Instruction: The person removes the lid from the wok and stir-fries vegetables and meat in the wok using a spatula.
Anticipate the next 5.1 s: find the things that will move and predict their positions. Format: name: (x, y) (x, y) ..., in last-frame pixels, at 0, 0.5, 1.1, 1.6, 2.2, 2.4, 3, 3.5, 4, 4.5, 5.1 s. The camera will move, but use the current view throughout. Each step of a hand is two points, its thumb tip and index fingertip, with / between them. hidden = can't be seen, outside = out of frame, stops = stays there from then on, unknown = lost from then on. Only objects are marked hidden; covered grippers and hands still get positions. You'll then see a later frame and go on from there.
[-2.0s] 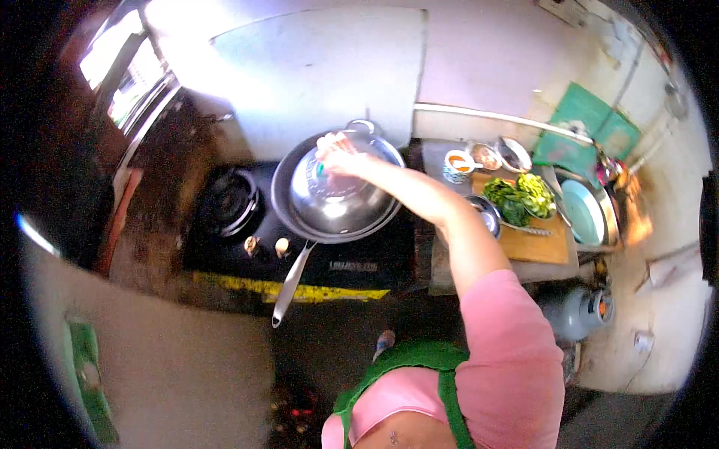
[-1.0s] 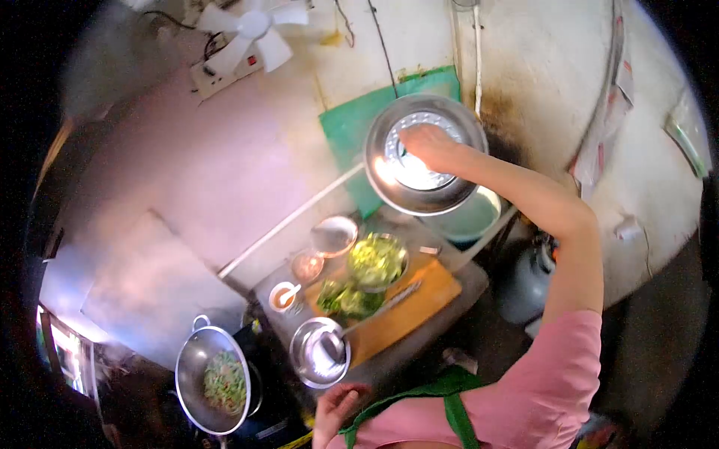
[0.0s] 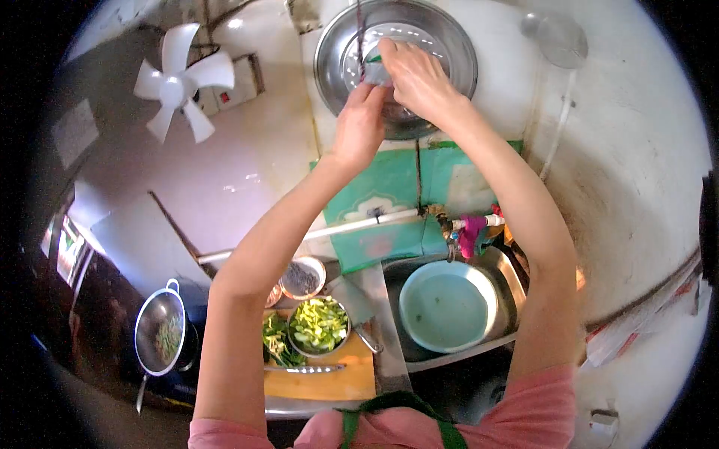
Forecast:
steel wok lid with green knob: (395, 67) (376, 150) (307, 170) stops
long-handled metal spatula: (298, 369) (298, 369) (283, 362) (169, 358) (150, 336) (144, 334) (146, 344) (141, 324) (147, 306) (116, 338) (137, 335)
green beans and meat pieces: (169, 338) (169, 338) (169, 338) (169, 338) (169, 338) (165, 341) (166, 339) (165, 336) (175, 336) (147, 349) (159, 335)
left hand: (378, 109)/(386, 95) (218, 334)/(217, 317) outside outside (127, 393)/(126, 390) (140, 394)/(146, 397) (146, 397)/(147, 402) stops
right hand: (403, 73)/(395, 59) (383, 129)/(381, 113) (316, 374)/(314, 367) (161, 375)/(163, 360) (131, 329)/(143, 331) (128, 324)/(135, 331) (132, 327)/(137, 334) (127, 326)/(131, 328) (133, 301)/(138, 302) (106, 346)/(109, 345) (125, 339)/(130, 339)

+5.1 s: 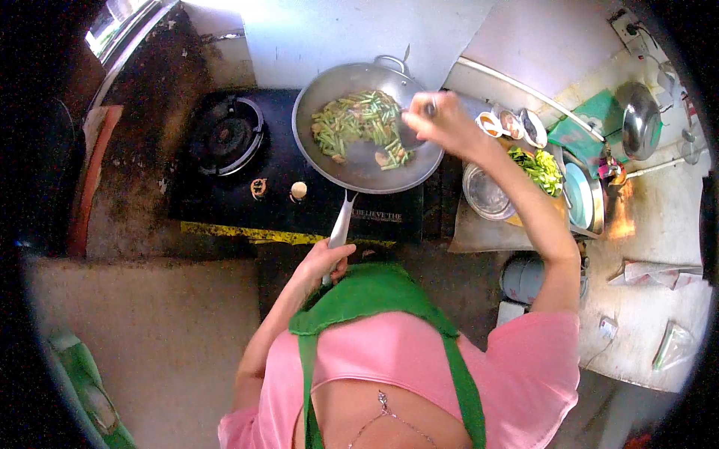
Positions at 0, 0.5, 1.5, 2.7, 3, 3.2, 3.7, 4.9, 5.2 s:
long-handled metal spatula: (418, 119) (418, 104) (351, 84) (417, 90) (406, 90) (385, 85) (378, 169) (399, 177) (402, 189)
green beans and meat pieces: (358, 127) (352, 124) (364, 145) (368, 126) (360, 132) (359, 130) (360, 139) (368, 135) (370, 135)
right hand: (407, 120)/(420, 122) (431, 94)/(423, 100) (338, 70)/(339, 78) (405, 73)/(411, 84) (404, 92)/(408, 93) (380, 92)/(379, 91) (395, 215)/(401, 206) (414, 222)/(417, 212) (413, 235)/(418, 230)

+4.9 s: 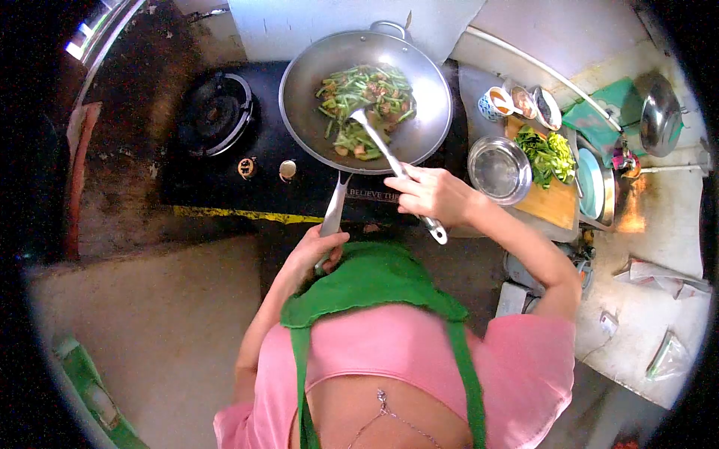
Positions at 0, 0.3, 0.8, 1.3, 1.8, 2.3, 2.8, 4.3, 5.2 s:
long-handled metal spatula: (390, 159) (394, 173) (382, 163) (400, 157) (422, 152) (428, 139) (403, 147) (401, 133) (426, 68)
right hand: (406, 211)/(410, 200) (405, 225)/(411, 219) (392, 203)/(398, 198) (414, 194)/(418, 191) (440, 170)/(435, 168) (436, 147)/(431, 148) (414, 164)/(415, 166) (409, 137)/(406, 143) (411, 52)/(422, 62)

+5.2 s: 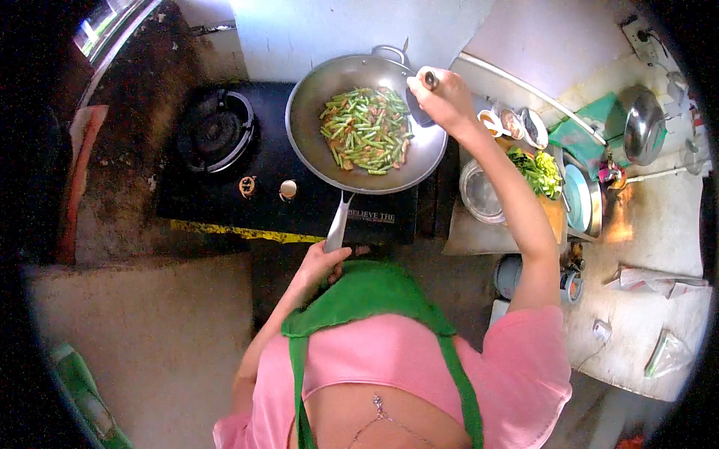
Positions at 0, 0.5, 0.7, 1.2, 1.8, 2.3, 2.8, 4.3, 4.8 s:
long-handled metal spatula: (425, 95) (404, 74) (386, 69) (356, 134) (398, 172) (415, 137) (425, 93) (374, 172) (424, 120)
green beans and meat pieces: (365, 130) (356, 131) (358, 132) (350, 135) (355, 132) (354, 131) (353, 125) (356, 130) (364, 129)
right hand: (412, 80)/(421, 89) (406, 58)/(405, 67) (384, 74)/(383, 77) (373, 167)/(378, 163) (402, 209)/(408, 207) (408, 148)/(417, 149) (436, 77)/(428, 85) (375, 202)/(382, 192) (405, 100)/(421, 114)

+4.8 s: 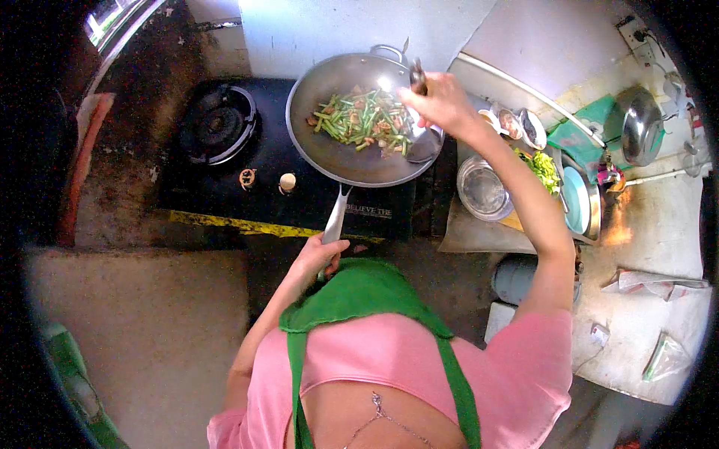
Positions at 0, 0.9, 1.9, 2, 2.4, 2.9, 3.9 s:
long-handled metal spatula: (420, 112) (409, 129) (415, 139) (415, 160) (391, 147) (398, 149) (428, 172)
green beans and meat pieces: (362, 120) (348, 128) (347, 143) (345, 140) (346, 121) (351, 122) (361, 123)
right hand: (402, 93)/(418, 107) (422, 144)/(420, 151) (435, 174)/(437, 173) (440, 190)/(442, 190) (395, 173)/(397, 173) (403, 185)/(408, 184) (438, 210)/(445, 209)

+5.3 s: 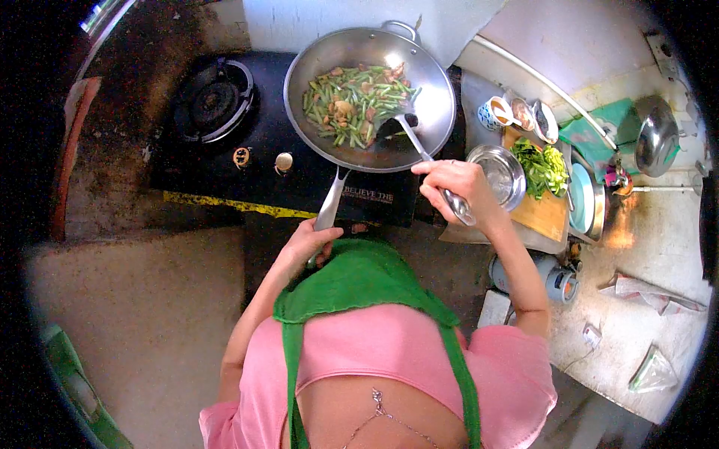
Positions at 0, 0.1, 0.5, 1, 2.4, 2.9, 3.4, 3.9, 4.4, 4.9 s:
long-handled metal spatula: (422, 154) (420, 143) (339, 75) (345, 57) (419, 81) (371, 59) (376, 99) (369, 86) (370, 136) (416, 120)
green beans and meat pieces: (355, 103) (354, 103) (368, 120) (374, 112) (368, 103) (355, 104) (354, 106) (359, 104) (369, 106) (363, 111)
right hand: (427, 190)/(434, 188) (422, 177)/(429, 174) (329, 54)/(335, 67) (335, 25)/(342, 41) (394, 58)/(409, 60) (360, 67)/(368, 61) (388, 137)/(379, 128) (391, 132)/(378, 122) (393, 180)/(388, 171) (418, 150)/(423, 149)

